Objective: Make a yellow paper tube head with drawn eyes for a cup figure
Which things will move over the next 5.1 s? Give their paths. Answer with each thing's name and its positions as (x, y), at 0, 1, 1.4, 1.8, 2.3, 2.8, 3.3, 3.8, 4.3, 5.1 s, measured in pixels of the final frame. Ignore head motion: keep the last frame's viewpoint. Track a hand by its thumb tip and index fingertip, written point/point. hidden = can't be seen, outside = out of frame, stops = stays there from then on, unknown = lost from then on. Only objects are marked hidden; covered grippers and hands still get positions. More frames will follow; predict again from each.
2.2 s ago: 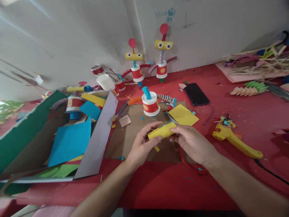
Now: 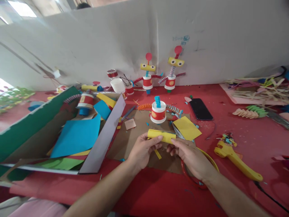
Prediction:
yellow paper tube with blue lining: (162, 136) (158, 136) (161, 139) (161, 140) (163, 140) (159, 137) (162, 140) (164, 150) (166, 151) (167, 150)
left hand: (163, 137)/(162, 135) (161, 137)/(153, 129) (164, 142)/(157, 127) (164, 144)/(159, 125) (164, 143)/(160, 124) (158, 131)/(152, 128) (155, 130)/(158, 135) (167, 137)/(173, 135) (171, 141)/(173, 137) (170, 140)/(172, 136)
right hand: (171, 139)/(167, 147) (166, 143)/(166, 149) (170, 138)/(169, 138) (167, 143)/(167, 139) (166, 143)/(167, 140) (175, 137)/(173, 135) (173, 139)/(173, 144) (172, 141)/(170, 150) (171, 141)/(175, 156) (169, 147)/(169, 149)

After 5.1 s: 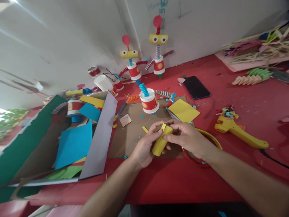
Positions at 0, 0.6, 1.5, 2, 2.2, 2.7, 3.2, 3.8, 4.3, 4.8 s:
yellow paper tube with blue lining: (162, 140) (163, 140) (162, 139) (163, 139) (164, 138) (164, 135) (161, 130) (164, 130) (165, 125) (161, 127)
left hand: (163, 129)/(166, 124) (165, 131)/(166, 125) (165, 133)/(167, 124) (167, 137)/(169, 122) (166, 140)/(169, 122) (161, 146)/(168, 123) (159, 136)/(163, 122) (161, 138)/(165, 122) (160, 131)/(159, 126) (161, 131)/(161, 129)
right hand: (163, 137)/(164, 138) (164, 137)/(165, 140) (170, 132)/(168, 139) (169, 128)/(172, 136) (169, 128)/(172, 135) (170, 126)/(171, 132) (170, 124)/(173, 129) (165, 130)/(165, 129) (168, 126)/(168, 124) (164, 130)/(163, 127)

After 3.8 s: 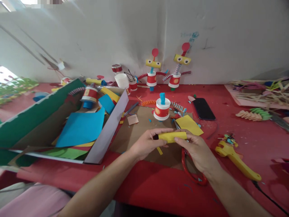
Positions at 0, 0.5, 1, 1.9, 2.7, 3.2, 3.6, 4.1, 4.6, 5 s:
yellow paper tube with blue lining: (173, 137) (175, 134) (171, 134) (165, 129) (173, 135) (172, 134) (172, 134) (169, 132) (168, 128) (163, 135)
left hand: (169, 143)/(175, 130) (171, 137)/(169, 133) (171, 137)/(170, 136) (162, 129)/(160, 131) (171, 138)/(171, 138) (171, 138)/(171, 137) (168, 134)/(167, 134) (161, 127)/(163, 130) (159, 126)/(159, 129) (159, 129)/(159, 134)
right hand: (174, 138)/(173, 137) (178, 135)/(177, 133) (174, 137)/(171, 135) (188, 127)/(184, 131) (175, 136)/(173, 138) (173, 137)/(171, 134) (177, 135)/(174, 132) (183, 128)/(178, 130) (187, 130)/(184, 126) (188, 133)/(186, 127)

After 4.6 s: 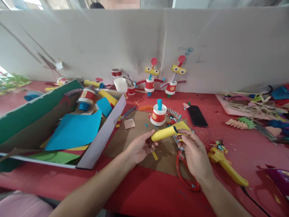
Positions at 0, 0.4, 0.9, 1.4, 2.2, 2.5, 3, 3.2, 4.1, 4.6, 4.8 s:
yellow paper tube with blue lining: (164, 134) (159, 140) (163, 141) (174, 141) (169, 140) (162, 135) (163, 137) (164, 139) (158, 144) (160, 147) (159, 147)
left hand: (155, 131)/(156, 134) (155, 134)/(155, 139) (153, 131)/(154, 133) (165, 139)/(168, 144) (164, 141)/(165, 143) (159, 135)/(159, 138) (157, 132)/(157, 138) (158, 132)/(158, 139) (165, 146)/(162, 145) (163, 149)/(162, 148) (161, 148)/(160, 149)
right hand: (182, 135)/(179, 132) (183, 139)/(181, 133) (183, 138)/(180, 146) (172, 140)/(169, 133) (169, 143)/(169, 138) (181, 135)/(181, 137) (187, 134)/(186, 146) (176, 139)/(177, 126) (177, 143)/(178, 157) (169, 148)/(170, 146) (167, 150)/(169, 147)

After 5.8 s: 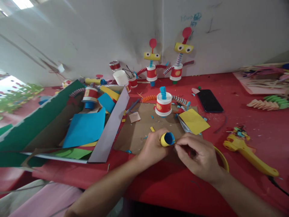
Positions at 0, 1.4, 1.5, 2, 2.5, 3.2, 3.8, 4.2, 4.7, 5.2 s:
yellow paper tube with blue lining: (167, 139) (174, 133) (175, 132) (174, 131) (174, 131) (174, 126) (170, 132) (172, 126) (167, 133) (164, 131)
left hand: (169, 147)/(168, 145) (174, 138)/(173, 122) (174, 137)/(165, 122) (174, 134)/(172, 133) (169, 127)/(174, 132) (166, 128)/(167, 128) (172, 135)/(167, 132) (164, 125)/(167, 126) (160, 124)/(163, 123) (159, 122)/(165, 123)
right hand: (177, 146)/(177, 150) (177, 133)/(175, 137) (179, 131)/(178, 136) (178, 132)/(176, 135) (180, 131)/(179, 137) (184, 129)/(184, 138) (176, 135)/(176, 140) (183, 130)/(182, 136) (195, 145)/(187, 144) (195, 142)/(187, 145)

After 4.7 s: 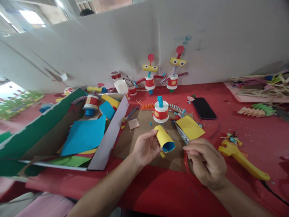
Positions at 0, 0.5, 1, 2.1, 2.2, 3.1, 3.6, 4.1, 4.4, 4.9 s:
yellow paper tube with blue lining: (165, 139) (162, 137) (172, 135) (166, 135) (167, 135) (170, 139) (174, 128) (170, 132) (169, 134) (171, 139)
left hand: (158, 131)/(161, 130) (158, 129)/(163, 130) (171, 141)/(170, 135) (168, 142)/(161, 134) (170, 148)/(155, 123) (169, 147)/(169, 128) (156, 130)/(155, 131) (167, 137)/(168, 136) (168, 137)/(169, 136) (172, 142)/(170, 141)
right hand: (190, 150)/(183, 149) (190, 148)/(183, 150) (177, 139)/(174, 137) (174, 139)/(175, 137) (174, 139)/(174, 137) (173, 140)/(174, 143) (183, 130)/(184, 129) (180, 131)/(181, 142) (173, 137)/(174, 144) (172, 141)/(171, 141)

